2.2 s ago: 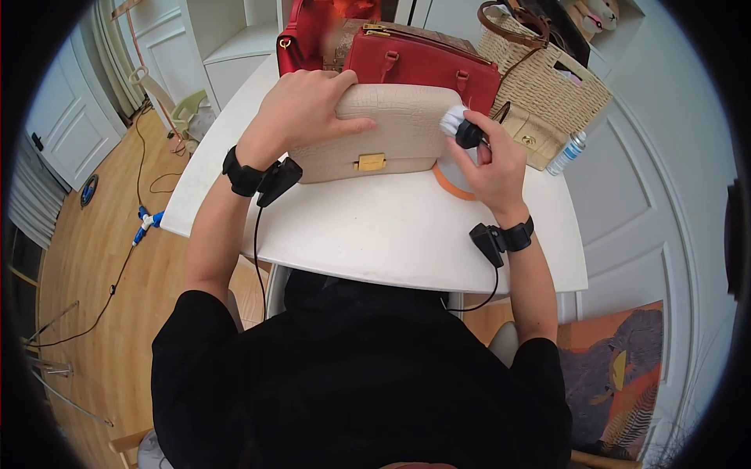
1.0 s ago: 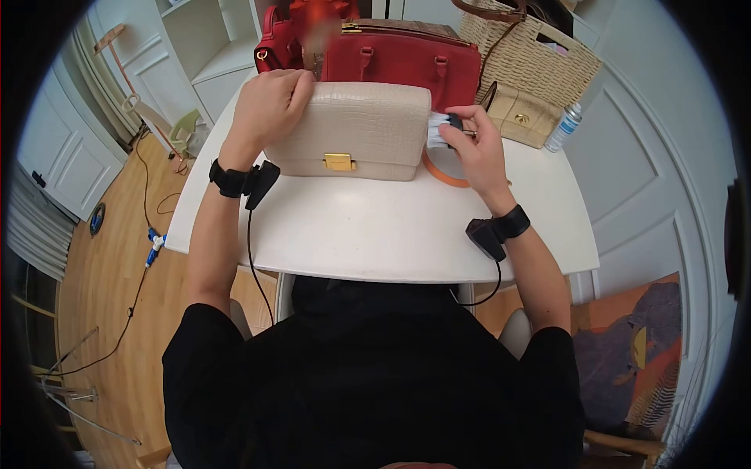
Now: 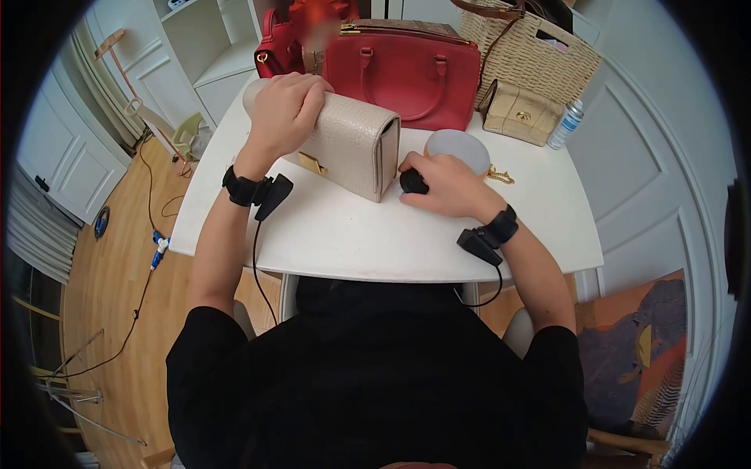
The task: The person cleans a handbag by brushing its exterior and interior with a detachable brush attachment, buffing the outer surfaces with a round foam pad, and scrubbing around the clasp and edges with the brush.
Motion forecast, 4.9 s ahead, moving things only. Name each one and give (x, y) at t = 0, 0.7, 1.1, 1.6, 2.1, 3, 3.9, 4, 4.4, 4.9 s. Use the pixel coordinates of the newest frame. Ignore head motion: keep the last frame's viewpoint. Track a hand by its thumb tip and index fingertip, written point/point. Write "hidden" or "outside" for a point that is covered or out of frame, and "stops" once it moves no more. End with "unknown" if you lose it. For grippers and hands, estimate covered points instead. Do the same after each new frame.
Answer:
beige crocodile-pattern handbag with gold clasp: (334, 138) (329, 135) (328, 130) (341, 154) (321, 155) (314, 150) (308, 164) (310, 170) (313, 173) (310, 180)
black brush attachment with white bristles: (412, 182) (406, 172) (414, 150) (392, 192) (391, 200) (393, 191) (376, 182) (377, 182) (383, 174) (379, 172)
left hand: (319, 86)/(325, 92) (330, 93)/(323, 88) (320, 120)/(314, 80) (320, 185)/(361, 121) (338, 189)/(385, 138) (312, 120)/(361, 73) (308, 115)/(333, 77) (303, 114)/(330, 80) (280, 109)/(324, 90) (295, 108)/(330, 90)
right hand: (403, 187)/(408, 158) (399, 187)/(411, 159) (403, 162)/(420, 138) (390, 201)/(390, 174) (388, 200)/(396, 190) (397, 213)/(396, 181) (392, 180)/(403, 188) (391, 179)/(402, 186) (395, 168)/(408, 174) (397, 163)/(407, 170)

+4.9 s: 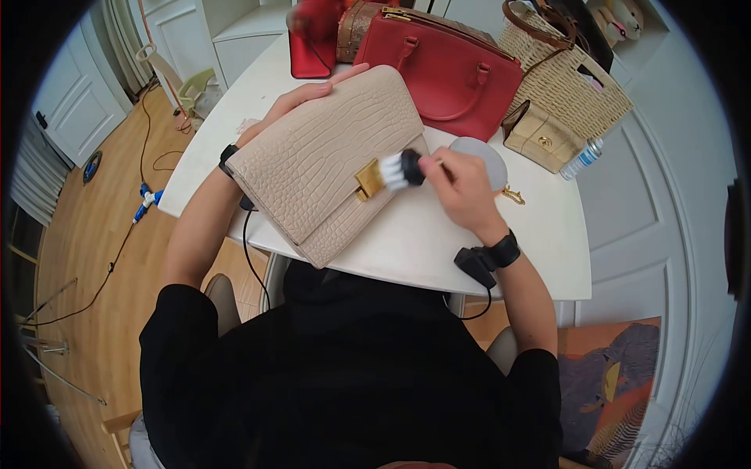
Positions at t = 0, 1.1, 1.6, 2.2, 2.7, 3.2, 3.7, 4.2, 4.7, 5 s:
beige crocodile-pattern handbag with gold clasp: (330, 162) (329, 162) (329, 170) (375, 188) (375, 153) (352, 140) (325, 126) stops
black brush attachment with white bristles: (404, 169) (333, 252) (420, 165) (412, 169) (496, 150) (451, 153) (393, 194) (399, 172) (404, 165) (426, 143)
left hand: (333, 82)/(370, 72) (331, 84)/(368, 76) (334, 77)/(375, 73) (349, 111)/(372, 93) (325, 68)/(333, 66) (298, 57)/(309, 56) (276, 44)/(288, 47) stops
right hand: (425, 163)/(432, 173) (351, 257)/(378, 259) (435, 156)/(447, 172) (416, 171)/(426, 184) (524, 160)/(507, 180) (475, 156)/(472, 180) (412, 182)/(423, 200) (425, 170)/(427, 186) (429, 166)/(428, 181) (449, 156)/(438, 168)

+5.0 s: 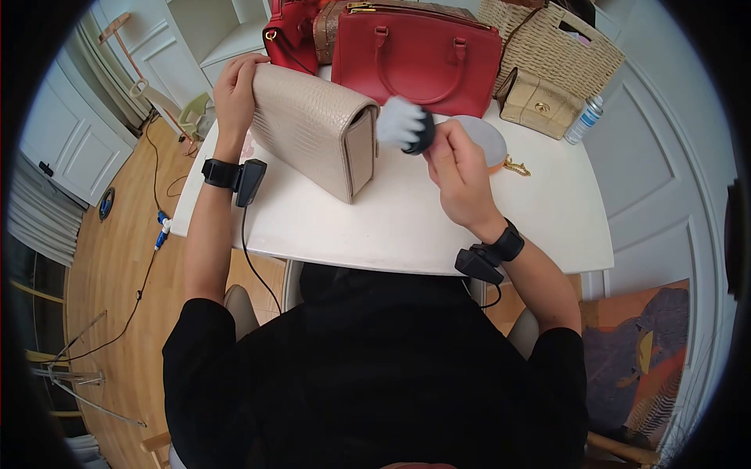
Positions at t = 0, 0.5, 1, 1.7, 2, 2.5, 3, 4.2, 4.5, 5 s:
beige crocodile-pattern handbag with gold clasp: (313, 130) (313, 129) (317, 130) (320, 131) (322, 131) (324, 131) (323, 128) (321, 122) (325, 142) (335, 132)
black brush attachment with white bristles: (407, 127) (388, 138) (397, 132) (409, 129) (397, 171) (388, 175) (418, 150) (401, 175) (398, 167) (438, 130)
right hand: (432, 135)/(425, 149) (414, 143)/(410, 130) (390, 162)/(401, 119) (399, 155)/(412, 117) (393, 184)/(396, 152) (378, 199)/(388, 158) (397, 168)/(407, 144) (388, 181)/(400, 160) (386, 178)/(397, 145) (426, 146)/(448, 108)

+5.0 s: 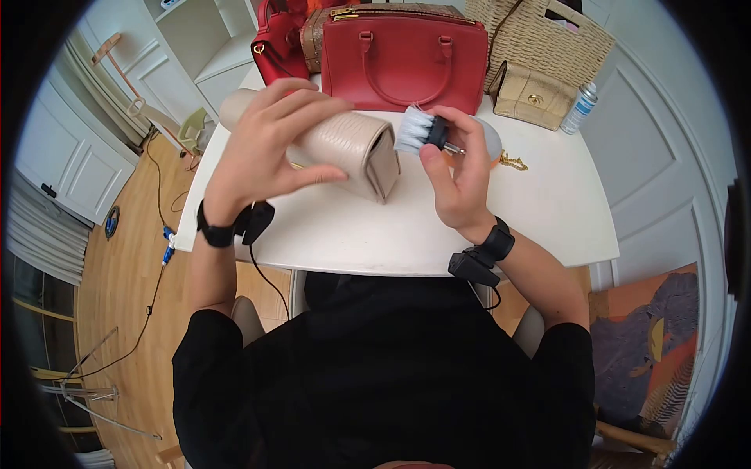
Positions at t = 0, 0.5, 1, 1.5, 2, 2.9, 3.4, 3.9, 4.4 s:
beige crocodile-pattern handbag with gold clasp: (323, 143) (324, 142) (314, 131) (314, 131) (308, 128) (310, 130) (311, 131) (308, 127) hidden
black brush attachment with white bristles: (425, 132) (413, 134) (408, 158) (396, 150) (406, 141) (408, 146) (400, 152) (405, 144) (389, 190)
left hand: (340, 173)/(339, 105) (343, 154)/(317, 98) (335, 134)/(312, 86) (344, 127)/(317, 84) (337, 127)/(308, 86) (341, 134)/(308, 88) (343, 140)/(312, 90) (335, 130)/(308, 87) unknown
right hand: (414, 149)/(434, 109) (407, 151)/(425, 111) (399, 160)/(409, 138) (385, 170)/(401, 133) (394, 162)/(403, 136) (392, 166)/(408, 128) (387, 173)/(402, 139) (390, 166)/(410, 127) (379, 206)/(387, 173)

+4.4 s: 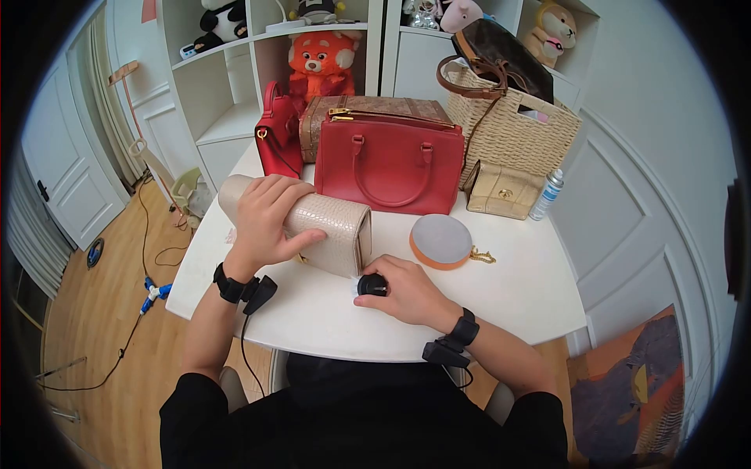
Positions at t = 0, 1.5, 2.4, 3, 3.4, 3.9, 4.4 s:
beige crocodile-pattern handbag with gold clasp: hidden (309, 224) (320, 219) (340, 225) (349, 231) (348, 231) (332, 218)
black brush attachment with white bristles: (370, 286) (377, 252) (396, 246) (378, 282) (382, 271) (391, 257) (387, 267)
right hand: (360, 300)/(369, 271) (370, 269)/(384, 235) (390, 245)/(403, 220) (357, 284)/(374, 269) (356, 281)/(383, 263) (363, 269)/(390, 247) (377, 281)/(380, 252)

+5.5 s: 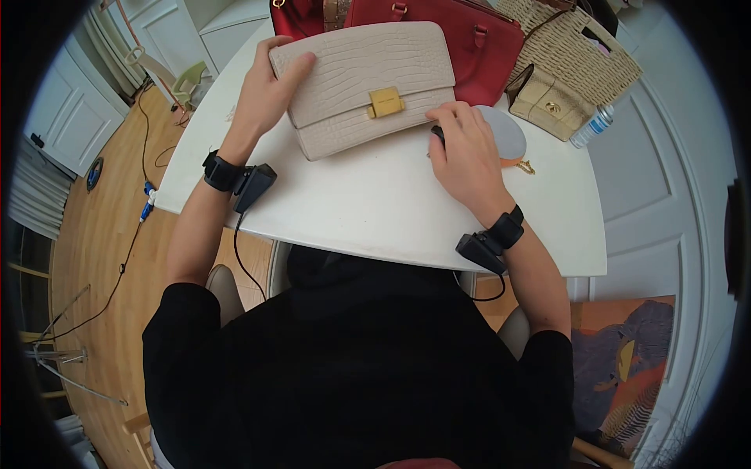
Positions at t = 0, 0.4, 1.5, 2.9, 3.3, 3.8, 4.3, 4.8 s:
beige crocodile-pattern handbag with gold clasp: (365, 88) (384, 97) (391, 92) (372, 113) (351, 110) (344, 122) (333, 120) (394, 129)
black brush attachment with white bristles: (438, 134) hidden hidden hidden hidden hidden hidden (427, 181)
left hand: (309, 55)/(292, 39) (341, 88)/(322, 36) (344, 135)/(385, 74) (289, 78)/(284, 74) (250, 37)/(258, 43) (121, 114)/(160, 70) (152, 91)/(186, 49) (295, 240)/(324, 136)
right hand: (438, 139)/(433, 118) (398, 143)/(427, 119) (390, 136)/(423, 123) (415, 132)/(420, 117) (394, 156)/(409, 132) (380, 187)/(396, 164) (393, 181)/(412, 166) (411, 161)/(402, 133)

